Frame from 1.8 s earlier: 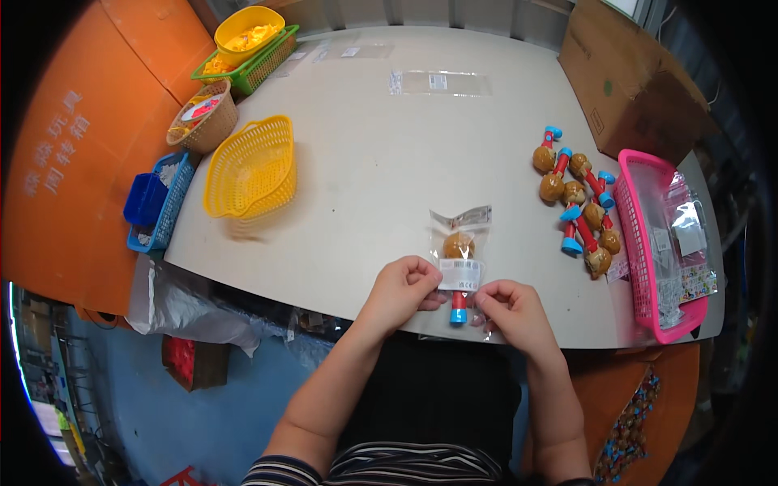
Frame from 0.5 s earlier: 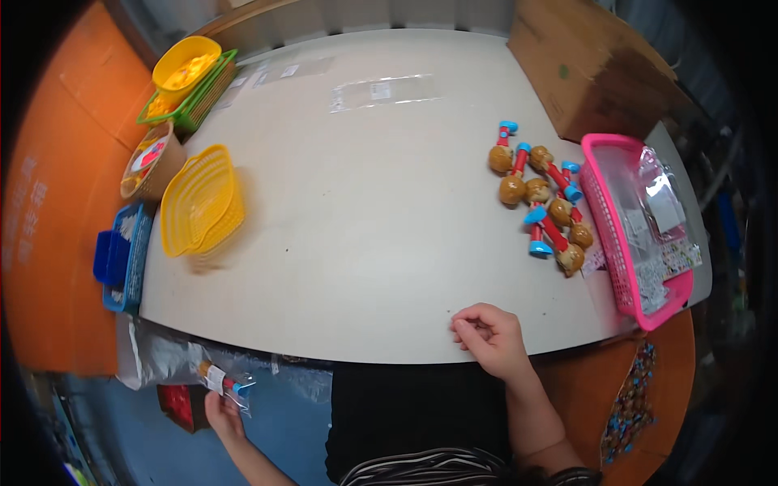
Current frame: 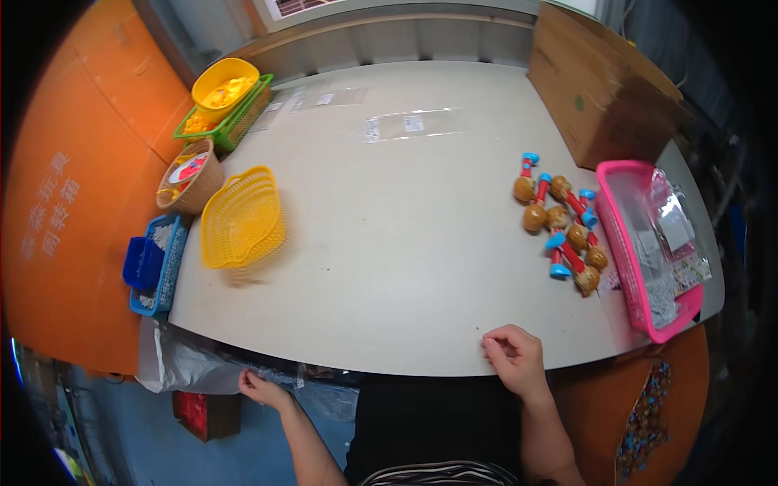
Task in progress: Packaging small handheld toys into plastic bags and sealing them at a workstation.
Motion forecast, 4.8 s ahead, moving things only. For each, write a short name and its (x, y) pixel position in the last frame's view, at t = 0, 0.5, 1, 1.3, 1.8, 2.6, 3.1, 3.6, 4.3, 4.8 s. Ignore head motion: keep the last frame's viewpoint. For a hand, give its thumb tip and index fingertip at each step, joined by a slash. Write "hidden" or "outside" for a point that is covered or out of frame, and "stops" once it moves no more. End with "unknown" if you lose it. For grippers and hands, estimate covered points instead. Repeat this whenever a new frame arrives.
clear plastic bag with label: (413, 124) (413, 124) (417, 140) (418, 186) (422, 272) (437, 296) (441, 302) (420, 299) (400, 310) (397, 306)
red and blue toy figure with brown head: (576, 262) (576, 262) (576, 262) (576, 262) (576, 262) (576, 262) (568, 255) (535, 322) (476, 347) (471, 344)
left hand: (246, 371)/(244, 367) (409, 163)/(394, 138) (401, 161)/(395, 154) (436, 172)/(424, 152) (441, 266)/(429, 245) (462, 350)/(458, 329) (458, 340)/(452, 338) (459, 338)/(459, 336) (457, 326)/(452, 324) (453, 328)/(450, 325)
right hand: (485, 341)/(484, 340) (481, 338)/(482, 338) (474, 346)/(476, 344) (474, 341)/(475, 340) (468, 303)/(479, 285) (471, 326)/(484, 313) (564, 266)/(580, 248) (549, 308)/(532, 298) (497, 358)/(485, 342) (469, 370)/(483, 335)

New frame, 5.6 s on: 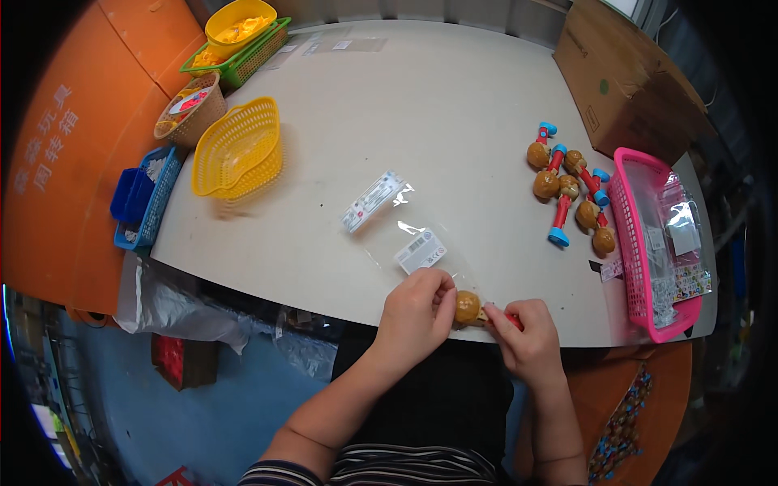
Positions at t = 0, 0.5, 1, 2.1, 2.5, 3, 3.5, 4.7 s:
clear plastic bag with label: (413, 245) (402, 262) (428, 239) (433, 250) (445, 256) (464, 252) (444, 253) (446, 249)
red and blue toy figure with brown head: (492, 315) (487, 311) (481, 305) (463, 288) (452, 262) (465, 253) (443, 252) (441, 255)
left hand: (452, 293)/(447, 288) (459, 295)/(456, 289) (472, 297)/(469, 291) (477, 318)/(478, 309) (478, 325)/(477, 315) (460, 307)/(455, 281) (436, 313)/(431, 308) (480, 329)/(486, 314)
right hand: (502, 324)/(493, 305) (496, 330)/(486, 312) (492, 325)/(498, 315) (479, 330)/(494, 313) (480, 305)/(501, 287) (473, 305)/(493, 279) (476, 306)/(487, 289) (496, 312)/(475, 318)

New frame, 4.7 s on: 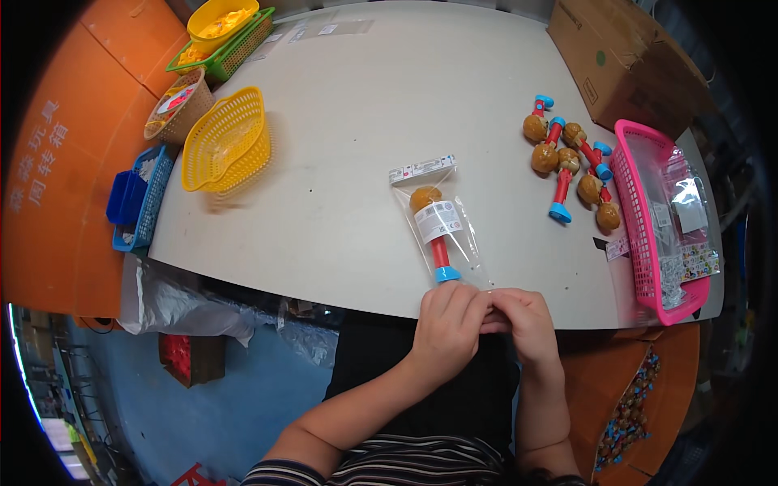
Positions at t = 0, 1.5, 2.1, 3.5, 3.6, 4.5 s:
clear plastic bag with label: (441, 228) (441, 233) (448, 243) (455, 259) (457, 258) (426, 249)
red and blue toy figure with brown head: (436, 234) (435, 234) (448, 249) (457, 260) (458, 259) (426, 245)
left hand: (481, 311)/(486, 296) (411, 283)/(425, 245) (453, 266)/(416, 230) (449, 288)/(429, 254) (450, 290)/(431, 256) (439, 300)/(433, 275)
right hand: (497, 293)/(476, 300) (500, 305)/(495, 303) (457, 302)/(455, 262) (463, 320)/(472, 282) (465, 313)/(471, 286) (458, 295)/(466, 294)

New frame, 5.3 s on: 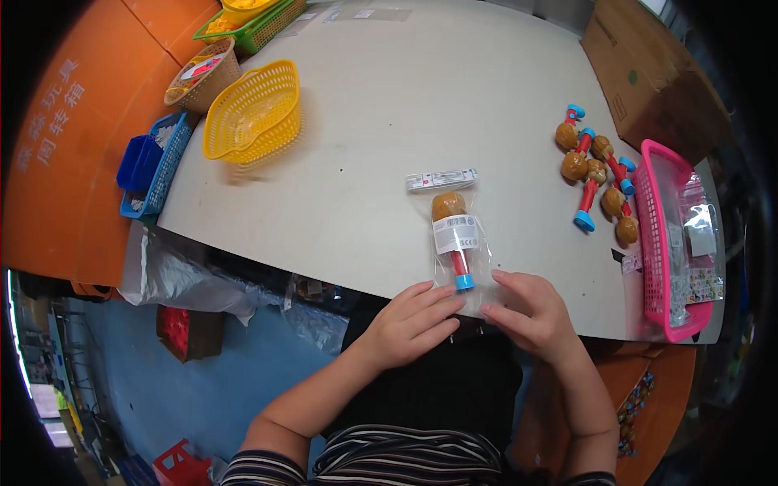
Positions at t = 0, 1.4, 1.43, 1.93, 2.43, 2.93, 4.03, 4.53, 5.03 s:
clear plastic bag with label: (456, 241) (459, 252) (459, 252) (461, 252) (458, 249) (337, 293) hidden hidden hidden
red and blue toy figure with brown head: (456, 239) (459, 257) (459, 257) (461, 257) (457, 253) (330, 304) hidden hidden hidden
left hand: (444, 326)/(460, 319) (430, 324)/(430, 322) (429, 324)/(427, 320) (432, 312)/(423, 295) (436, 298)/(419, 272) (294, 325)/(285, 317) (351, 234)/(353, 209) (383, 230)/(382, 204) (393, 228)/(394, 210)
right hand: (498, 321)/(489, 301) (496, 311)/(500, 310) (497, 311)/(501, 308) (494, 305)/(489, 306) (490, 305)/(485, 309) (522, 297)/(512, 300) (576, 294)/(572, 294) (655, 266)/(673, 243) (664, 256)/(676, 242)

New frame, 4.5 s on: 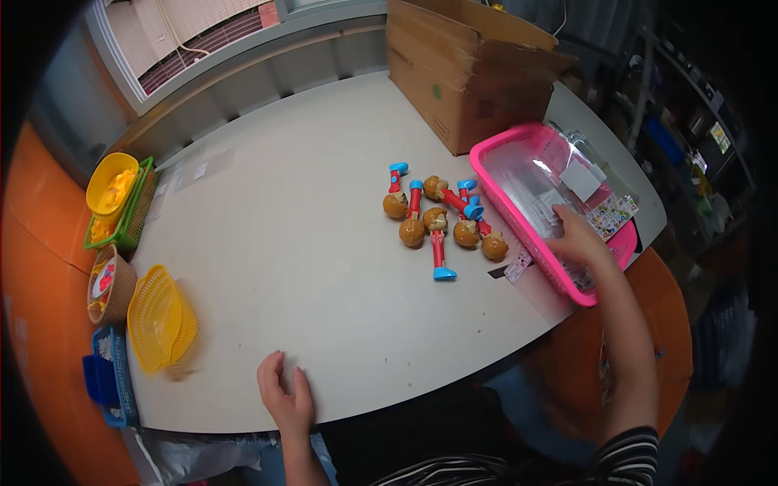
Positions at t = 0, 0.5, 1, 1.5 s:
clear plastic bag with label: (545, 200) (548, 195) (562, 189) (552, 191)
left hand: (294, 372)/(281, 355) (299, 368)/(292, 356) (302, 369)/(298, 360) (306, 369)/(303, 363)
right hand: (551, 240)/(559, 205) (559, 220)/(565, 197) (568, 207)/(570, 205) (561, 217)/(561, 192)

